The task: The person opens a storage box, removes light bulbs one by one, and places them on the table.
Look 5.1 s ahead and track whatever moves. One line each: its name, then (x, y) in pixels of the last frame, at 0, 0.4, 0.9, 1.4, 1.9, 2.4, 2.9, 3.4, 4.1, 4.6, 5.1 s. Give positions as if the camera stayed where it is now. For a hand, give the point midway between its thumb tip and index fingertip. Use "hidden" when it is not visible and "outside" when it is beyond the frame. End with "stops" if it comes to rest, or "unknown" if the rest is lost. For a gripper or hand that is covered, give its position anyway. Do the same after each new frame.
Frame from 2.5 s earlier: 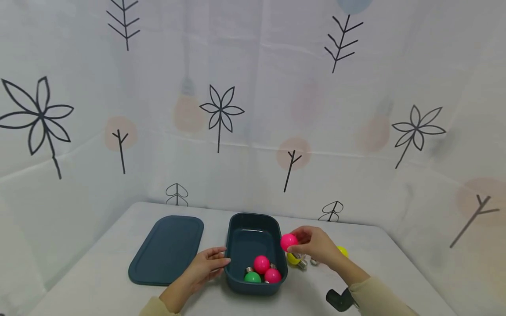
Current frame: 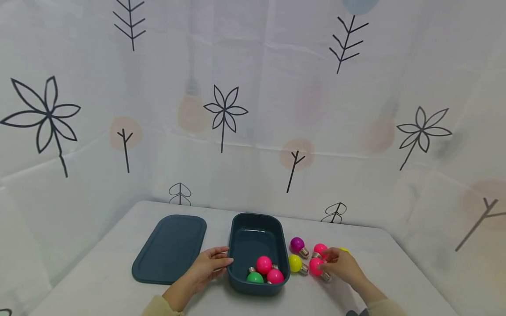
pink light bulb: (264, 264) (264, 264) (264, 264) (264, 264) (264, 264) (264, 264) (264, 264) (264, 264) (267, 262) (262, 252) (259, 240)
right hand: (328, 262) (326, 256) (319, 247) (306, 242) (295, 236) (278, 239) (266, 247) (265, 256) (270, 260) (265, 251) (264, 237)

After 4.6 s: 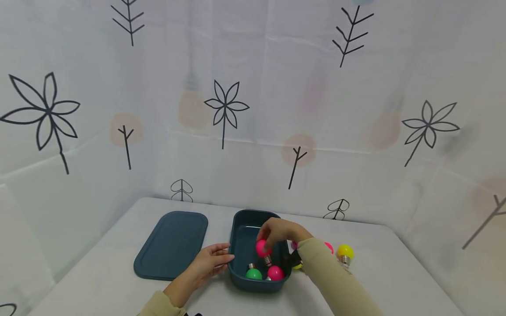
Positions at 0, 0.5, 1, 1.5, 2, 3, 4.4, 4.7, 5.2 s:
pink light bulb: (263, 249) (259, 238) (269, 239) (291, 241) (310, 248) (338, 262) (340, 269) stops
right hand: (266, 248) (265, 234) (275, 235) (298, 237) (318, 244) (348, 259) (357, 268) (357, 263) (348, 254)

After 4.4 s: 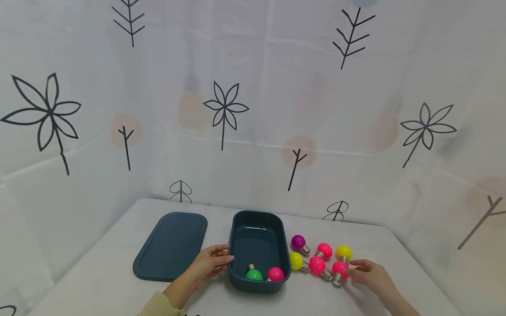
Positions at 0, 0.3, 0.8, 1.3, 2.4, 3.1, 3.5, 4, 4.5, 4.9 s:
right hand: (357, 269) (356, 264) (348, 255) (331, 246) (292, 234) (265, 233) (255, 243) (256, 263) (261, 275) (257, 273)

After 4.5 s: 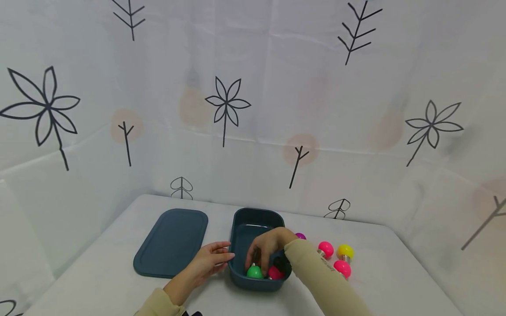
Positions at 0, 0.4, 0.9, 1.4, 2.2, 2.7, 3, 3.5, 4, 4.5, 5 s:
green light bulb: (255, 273) (250, 271) (249, 266) (252, 254) (276, 242) (296, 245) (303, 252) (305, 266) (306, 273) stops
right hand: (262, 274) (258, 272) (257, 266) (260, 256) (284, 245) (304, 247) (312, 255) (315, 271) (314, 277) (315, 279) (321, 275)

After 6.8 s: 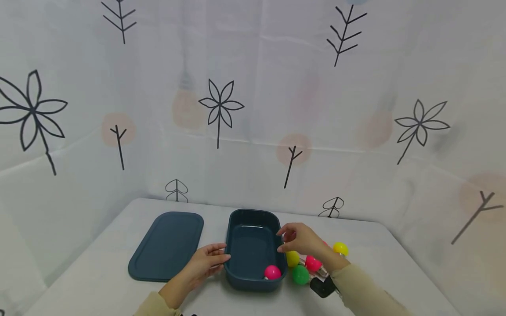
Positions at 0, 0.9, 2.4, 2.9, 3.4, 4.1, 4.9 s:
pink light bulb: (272, 273) (272, 273) (257, 269) (255, 257) (267, 248) (296, 257) (320, 273)
right hand: (285, 244) (272, 262) (263, 268) (263, 256) (276, 248) (305, 258) (330, 275)

